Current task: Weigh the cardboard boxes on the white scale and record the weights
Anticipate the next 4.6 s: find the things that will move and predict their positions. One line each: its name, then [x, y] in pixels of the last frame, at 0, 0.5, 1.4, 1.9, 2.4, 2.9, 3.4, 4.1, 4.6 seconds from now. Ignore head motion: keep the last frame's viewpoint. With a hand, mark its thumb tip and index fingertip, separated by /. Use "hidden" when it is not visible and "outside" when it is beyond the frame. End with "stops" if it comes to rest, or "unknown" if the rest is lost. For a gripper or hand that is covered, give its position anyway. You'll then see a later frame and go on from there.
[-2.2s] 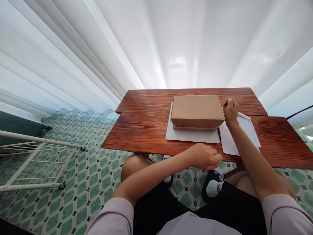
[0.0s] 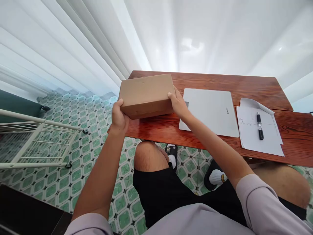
brown cardboard box: [147, 96] [144, 101] stops
black and silver pen: [260, 126] [260, 126] [260, 126] [263, 125] [293, 120] [288, 119] [284, 120] [285, 119] [294, 121]
left hand: [123, 98]/[128, 95] [121, 105]/[127, 104] [240, 121]/[247, 112] [266, 162]/[283, 165] [263, 158]/[276, 158] stops
right hand: [170, 93]/[169, 84] [163, 98]/[164, 89] [256, 104]/[256, 105] [261, 121]/[256, 118] [280, 110]/[264, 114] [259, 117]/[263, 124] [257, 116]/[262, 124] [257, 117]/[263, 124] [265, 114]/[269, 122]

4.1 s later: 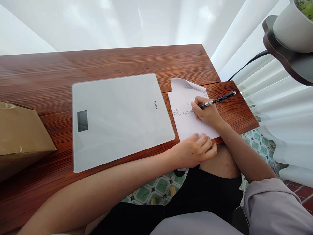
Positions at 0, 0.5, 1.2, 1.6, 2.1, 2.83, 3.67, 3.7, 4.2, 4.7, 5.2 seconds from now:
brown cardboard box: [17, 138] [17, 138] [17, 138] [17, 138] [17, 138] [10, 129] outside outside outside [88, 74] [133, 88]
black and silver pen: [214, 102] [221, 102] [197, 109] [194, 110] stops
left hand: [205, 152]/[214, 146] [206, 152]/[214, 146] [196, 157]/[206, 152] [38, 209]/[35, 193] unknown
right hand: [191, 104]/[198, 110] [197, 98]/[203, 107] [199, 101]/[190, 96] [201, 98]/[188, 87] outside outside outside outside unknown

